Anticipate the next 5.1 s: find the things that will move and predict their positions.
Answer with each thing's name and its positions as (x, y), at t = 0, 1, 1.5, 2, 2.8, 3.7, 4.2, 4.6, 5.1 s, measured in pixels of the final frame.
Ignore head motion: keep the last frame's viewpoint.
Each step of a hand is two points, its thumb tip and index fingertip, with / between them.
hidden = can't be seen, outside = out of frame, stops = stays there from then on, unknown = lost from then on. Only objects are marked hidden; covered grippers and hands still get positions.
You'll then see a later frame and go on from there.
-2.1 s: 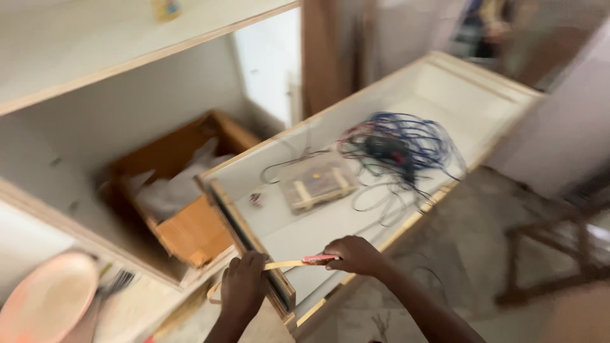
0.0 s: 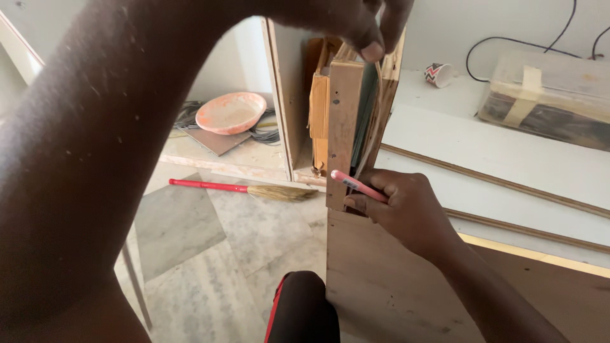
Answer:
long thin edge banding strip: (377, 71) outside (129, 24) (140, 49) outside outside (164, 62) (139, 43) outside
pink pen: (362, 188) (345, 211) (358, 202) (355, 206) (355, 202) (354, 205) (367, 203) (361, 204) (354, 226)
right hand: (352, 201)/(358, 196) (345, 214)/(367, 147) (359, 210)/(363, 145) (356, 211)/(362, 143) (352, 210)/(364, 147) (350, 209)/(364, 142) (356, 205)/(372, 151) (348, 208)/(360, 179) (346, 213)/(357, 171)

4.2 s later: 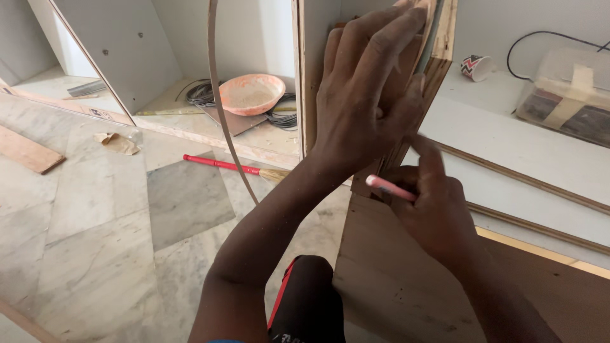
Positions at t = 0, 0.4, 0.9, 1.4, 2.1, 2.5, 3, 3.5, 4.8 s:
long thin edge banding strip: (213, 19) outside outside outside outside outside outside outside outside
pink pen: (394, 190) (387, 190) (379, 211) (380, 207) (380, 208) (385, 210) (565, 186) (608, 42) outside
left hand: (412, 78)/(409, 26) (414, 82)/(406, 22) (417, 91)/(410, 19) (414, 88)/(397, 15) (408, 80)/(403, 11) (404, 80)/(404, 11) (391, 74)/(397, 13) (381, 80)/(335, 5) (389, 86)/(355, 28)
right hand: (382, 191)/(405, 137) (373, 193)/(389, 164) (371, 198)/(389, 155) (368, 196)/(389, 154) (375, 197)/(388, 157) (366, 198)/(391, 163) (478, 163)/(459, 158) (488, 47)/(522, 51) (346, 15)/(394, 25)

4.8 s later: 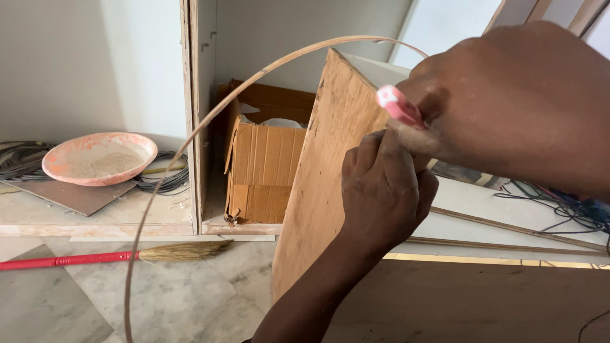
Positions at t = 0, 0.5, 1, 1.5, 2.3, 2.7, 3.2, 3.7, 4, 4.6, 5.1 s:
long thin edge banding strip: (262, 72) (261, 70) (263, 70) (261, 65) (262, 69) (258, 69) (302, 29) (333, 8) (350, 12) outside outside
pink pen: (402, 109) (399, 112) (394, 111) (386, 115) (397, 103) (523, 98) (507, 126) (536, 115) (538, 96) outside outside
left hand: (418, 167)/(401, 128) (417, 168)/(399, 134) (417, 168)/(402, 134) (419, 170)/(403, 136) (418, 168)/(402, 125) (415, 166)/(401, 117) (417, 165)/(409, 127) (465, 177)/(448, 117) (450, 136)/(436, 111) (441, 138)/(431, 145) (417, 176)/(410, 177)
right hand: (401, 120)/(442, 131) (392, 124)/(422, 130) (385, 121)/(411, 119) (378, 132)/(421, 133) (417, 124)/(451, 128) (475, 95)/(461, 86) (441, 130)/(434, 101) (486, 111)/(463, 88) (496, 92)/(466, 82) outside outside

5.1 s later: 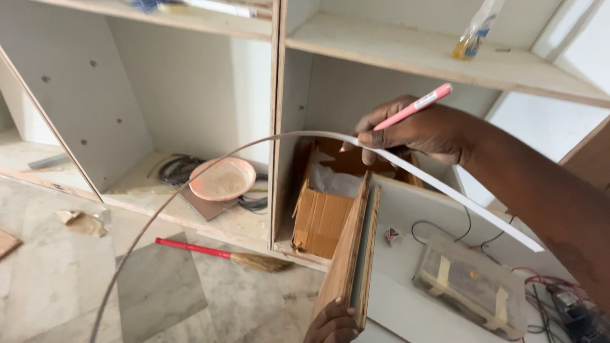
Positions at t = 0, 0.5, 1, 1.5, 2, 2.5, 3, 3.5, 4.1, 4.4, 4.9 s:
long thin edge banding strip: (253, 144) (278, 102) (271, 130) (173, 29) (7, 100) outside outside outside outside outside outside
pink pen: (400, 115) (495, 67) (490, 60) outside outside outside outside outside outside outside outside
left hand: (358, 331)/(350, 332) (369, 309)/(372, 298) (463, 58)/(456, 55) (148, 3)/(162, 15) outside/(1, 60) outside outside outside outside outside outside
right hand: (363, 138)/(357, 147) (459, 71)/(446, 93) (485, 68)/(469, 79) outside outside outside outside outside outside outside outside

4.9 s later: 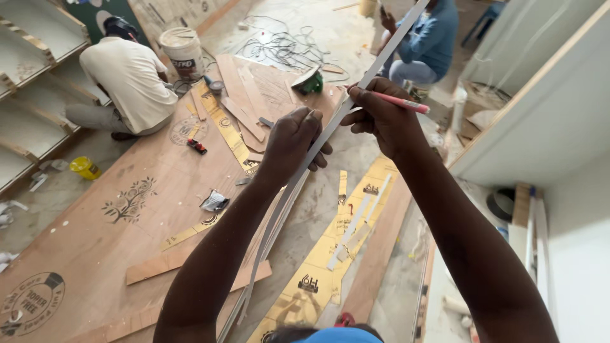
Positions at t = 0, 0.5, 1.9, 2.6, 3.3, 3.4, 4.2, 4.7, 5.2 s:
long thin edge banding strip: (307, 162) (316, 31) (284, 98) (283, 120) (281, 132) stops
pink pen: (391, 99) (357, 9) (304, 99) (322, 113) stops
black try square: (266, 123) (266, 123) (266, 123) (266, 123) (272, 122) (270, 123) (256, 114) (292, 89) (296, 91)
narrow wooden slat: (291, 92) (291, 92) (291, 92) (291, 92) (293, 83) (293, 82) (302, 81) (308, 70) (308, 70)
left hand: (317, 111)/(321, 126) (327, 30)/(322, 30) (286, 87)/(284, 86) (286, 104)/(284, 103) (279, 121)/(274, 123) (278, 122)/(274, 126) (263, 106)/(258, 108) (292, 86)/(288, 88) (287, 109)/(284, 110)
right hand: (358, 87)/(353, 90) (338, 9)/(335, 15) (309, 98)/(307, 98) (297, 105)/(291, 100) (299, 105)/(292, 101) (300, 106)/(292, 101) (313, 105)/(306, 100) (308, 93)/(306, 94) (310, 93)/(309, 96)

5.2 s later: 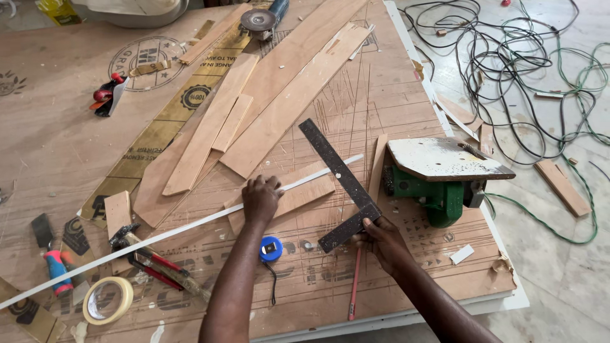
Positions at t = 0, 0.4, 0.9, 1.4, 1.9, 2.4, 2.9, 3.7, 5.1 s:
long thin edge banding strip: (200, 222) (228, 217) (221, 221) (227, 221) (223, 224) (228, 218) stops
black try square: (341, 176) (349, 174) (353, 179) (338, 179) (337, 171) (339, 170) (332, 171) (317, 167) (328, 169)
narrow wooden slat: (377, 169) (377, 169) (377, 169) (377, 169) (377, 169) (383, 180) (359, 138) (359, 114) (359, 114)
short plywood plank: (286, 196) (316, 199) (313, 201) (303, 206) (303, 201) (292, 203) stops
left hand: (286, 192)/(278, 187) (336, 196)/(323, 179) (317, 216)/(306, 184) (328, 207)/(317, 188) (344, 225)/(328, 183) (347, 223)/(332, 184) (341, 221)/(327, 182) (321, 217)/(309, 178) (427, 233)/(423, 240)
right hand: (368, 220)/(361, 220) (371, 217)/(364, 219) (370, 219)/(363, 222) (351, 220)/(345, 223) (360, 206)/(349, 218) (380, 227)/(379, 215) (381, 187)/(376, 184) (404, 226)/(405, 224) (465, 259)/(472, 258)

